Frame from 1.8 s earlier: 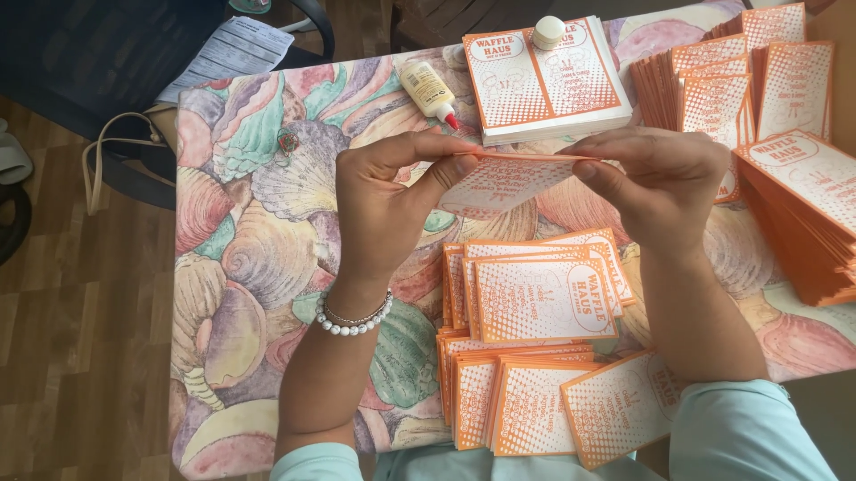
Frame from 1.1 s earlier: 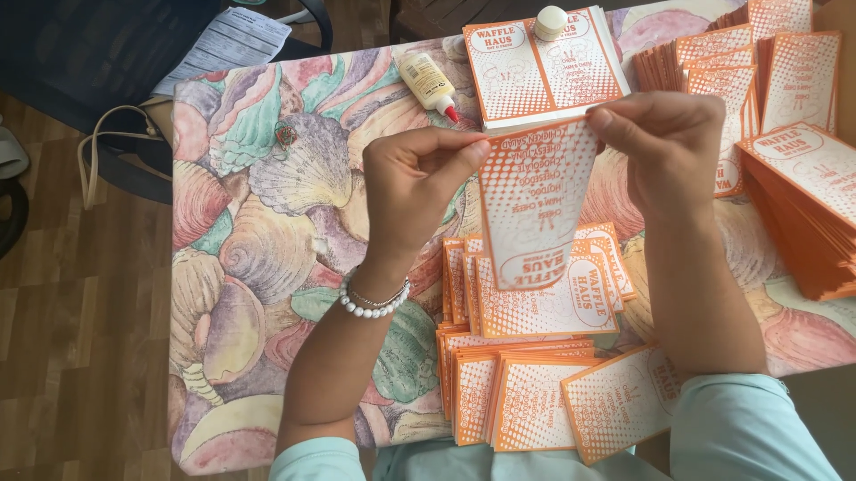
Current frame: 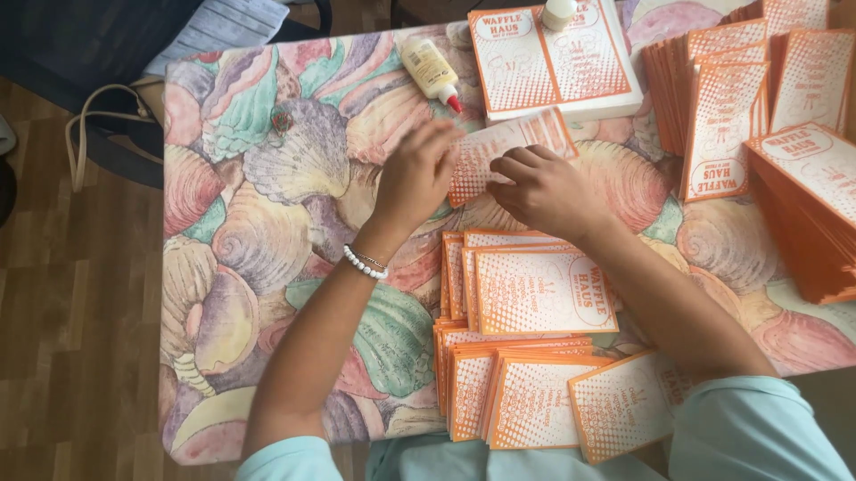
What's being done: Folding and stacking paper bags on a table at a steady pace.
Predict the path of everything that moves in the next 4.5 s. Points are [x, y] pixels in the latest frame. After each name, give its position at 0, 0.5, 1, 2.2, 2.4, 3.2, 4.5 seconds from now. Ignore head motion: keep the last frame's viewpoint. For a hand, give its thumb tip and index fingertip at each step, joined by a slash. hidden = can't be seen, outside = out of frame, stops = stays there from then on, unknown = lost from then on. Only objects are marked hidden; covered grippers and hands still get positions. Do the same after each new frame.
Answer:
orange and white printed paper bag: [508, 151] [506, 160] [508, 161] [505, 168] [505, 173] stops
small white jar: [559, 12] [559, 12] hidden [559, 145] [535, 152] [538, 167] [528, 153]
left hand: [455, 148]/[465, 135] [464, 198]/[469, 165] [462, 199]/[467, 158] [454, 210]/[468, 163] [453, 215]/[478, 167] [457, 213]/[470, 163] [461, 203]/[479, 171]
right hand: [494, 187]/[497, 189] [499, 202]/[497, 197] [505, 203]/[495, 200] [555, 142]/[549, 134] [537, 164]/[527, 146] [533, 198]/[529, 177] [553, 175]/[526, 169]

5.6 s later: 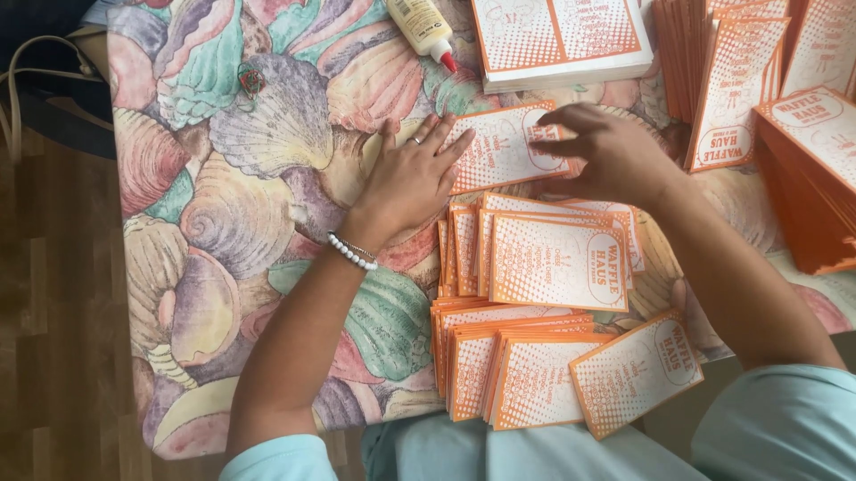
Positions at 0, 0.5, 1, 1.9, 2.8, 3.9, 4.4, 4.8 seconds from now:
orange and white printed paper bag: [504, 147] [500, 147] [509, 90] [595, 189] [565, 264] [569, 262] [580, 259] [642, 165]
small stack of orange paper bags: [546, 254] [546, 254] [546, 254] [546, 254] [546, 254] [536, 259] [546, 262] [589, 152]
thick stack of orange paper bags: [514, 365] [514, 365] [514, 365] [514, 365] [478, 338] [521, 359] [518, 363] [525, 349]
orange and white printed paper bag: [635, 374] [635, 374] [635, 374] [635, 374] [635, 374] [557, 370] [546, 376] [547, 395]
left hand: [454, 170]/[473, 135] [440, 169]/[465, 129] [449, 98]/[450, 108] [502, 193]/[513, 187] [621, 384]/[642, 334] [509, 372]/[430, 299] [495, 376]/[425, 297] [496, 387]/[476, 355]
right hand: [548, 173]/[538, 153] [526, 169]/[521, 163] [559, 61]/outside [848, 187]/[855, 156] [630, 239]/[584, 218] [536, 272]/[533, 220] [551, 259]/[534, 236] [644, 168]/[627, 136]

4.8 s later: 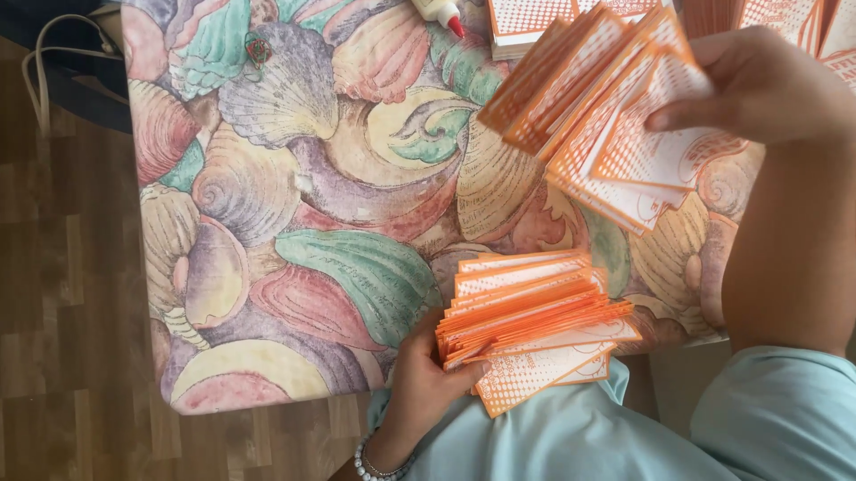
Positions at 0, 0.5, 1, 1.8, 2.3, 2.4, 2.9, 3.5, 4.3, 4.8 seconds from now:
small stack of orange paper bags: [602, 118] [605, 102] [545, 201] [497, 271] [508, 281] [509, 287] hidden hidden hidden hidden
thick stack of orange paper bags: [528, 321] [544, 361] [538, 360] [535, 352] [531, 340] [532, 343] [542, 305] [507, 75] [504, 88] [497, 117]
left hand: [493, 353]/[474, 321] [500, 394]/[496, 361] [485, 389]/[483, 354] [497, 357]/[474, 322] [497, 368]/[434, 280] [504, 373]/[425, 259] [495, 320]/[460, 248] [523, 179]/outside [489, 175]/[428, 58] [491, 190]/[433, 70]
right hand: [657, 130]/[640, 96] [641, 121]/[655, 88] [640, 204]/[604, 184] [535, 283]/[520, 250] [548, 308]/[517, 235] [558, 314]/[527, 239] [701, 394]/[753, 213] [518, 108]/[550, 54] [662, 91]/outside [493, 76]/[483, 80]

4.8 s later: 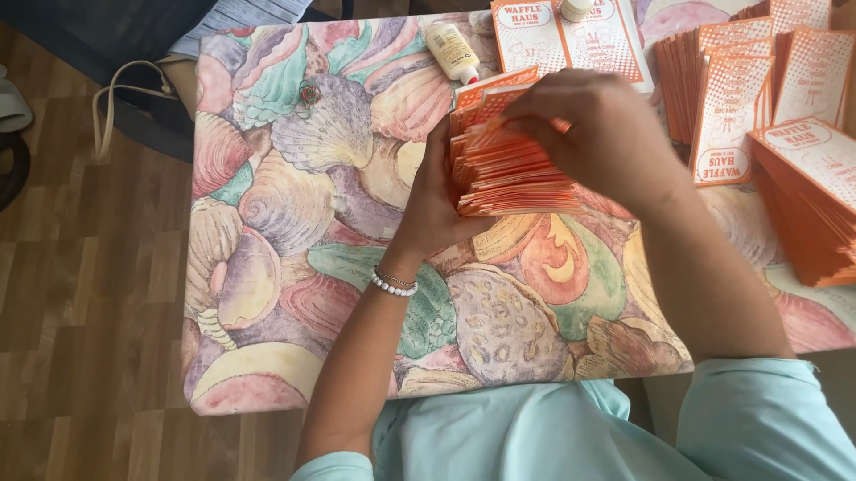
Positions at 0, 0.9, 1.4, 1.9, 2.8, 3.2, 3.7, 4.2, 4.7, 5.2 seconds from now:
thick stack of orange paper bags: [511, 154] [512, 144] [511, 150] [514, 142] [520, 143] [524, 155] [531, 158] [538, 166] [528, 151] [544, 158]
left hand: [507, 207]/[464, 113] [500, 212]/[452, 104] [506, 215]/[444, 108] [510, 207]/[449, 105] [511, 184]/[480, 150] [529, 218]/[439, 101] [532, 185]/[483, 102] [540, 215]/[529, 117] [516, 186]/[522, 101] [533, 188]/[528, 117]
right hand: [513, 116]/[506, 119] [632, 96]/[563, 43] [576, 104]/[516, 52] [623, 95]/[537, 51] [629, 140]/[559, 96] [538, 208]/[533, 184] [552, 195]/[548, 127] [558, 201]/[560, 144] [535, 227]/[536, 134] [646, 106]/[566, 65]

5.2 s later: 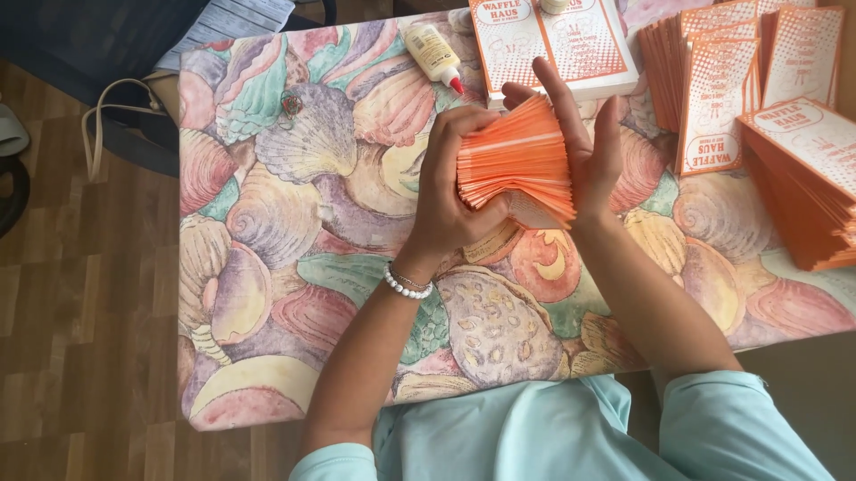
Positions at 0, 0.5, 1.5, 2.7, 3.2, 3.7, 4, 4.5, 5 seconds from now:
thick stack of orange paper bags: [516, 160] [489, 160] [500, 185] [510, 157] [506, 159] [512, 146] [519, 150] [516, 154] [518, 160]
left hand: [506, 192]/[495, 121] [501, 199]/[481, 133] [468, 166]/[472, 150] [487, 143]/[501, 116] [499, 157]/[489, 100] [497, 151]/[473, 104] [525, 154]/[493, 111] [512, 145]/[477, 107] [518, 148]/[489, 127]
right hand: [613, 102]/[535, 62] [489, 215]/[481, 115] [524, 158]/[510, 135] [543, 124]/[527, 111] [545, 122]/[526, 114] [538, 150]/[544, 87] [555, 162]/[560, 67] [578, 149]/[553, 74] [614, 130]/[550, 87]

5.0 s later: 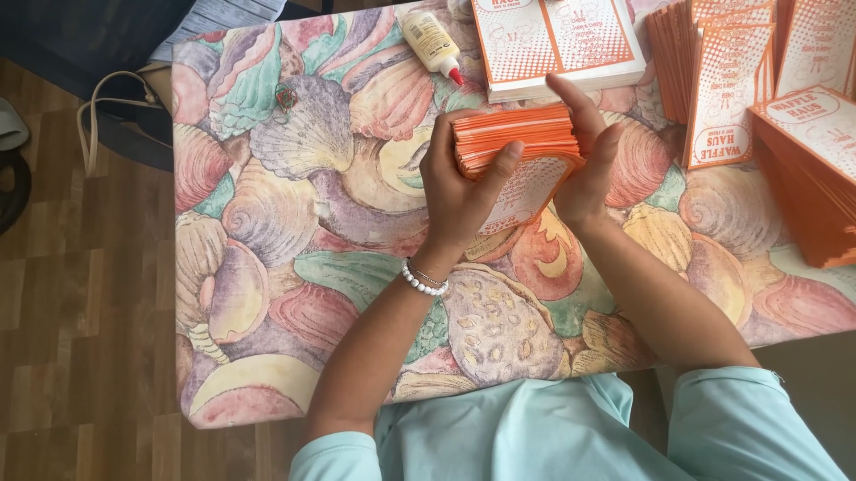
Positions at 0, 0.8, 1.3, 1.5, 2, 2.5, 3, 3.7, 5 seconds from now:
thick stack of orange paper bags: [516, 156] [512, 156] [512, 159] [511, 163] [512, 166] [522, 162] [487, 167] [517, 164] [468, 170]
left hand: [516, 145]/[487, 122] [492, 137]/[471, 109] [500, 139]/[489, 116] [533, 158]/[507, 109] [533, 181]/[516, 107] [512, 186]/[486, 125] [527, 191]/[473, 106] [523, 182]/[507, 138] [444, 197]/[417, 139]
right hand: [617, 125]/[551, 79] [574, 125]/[561, 82] [573, 119]/[549, 98] [580, 118]/[548, 110] [572, 109]/[550, 110] [618, 157]/[561, 84] [495, 199]/[494, 115] [551, 166]/[537, 117] [503, 170]/[492, 149]

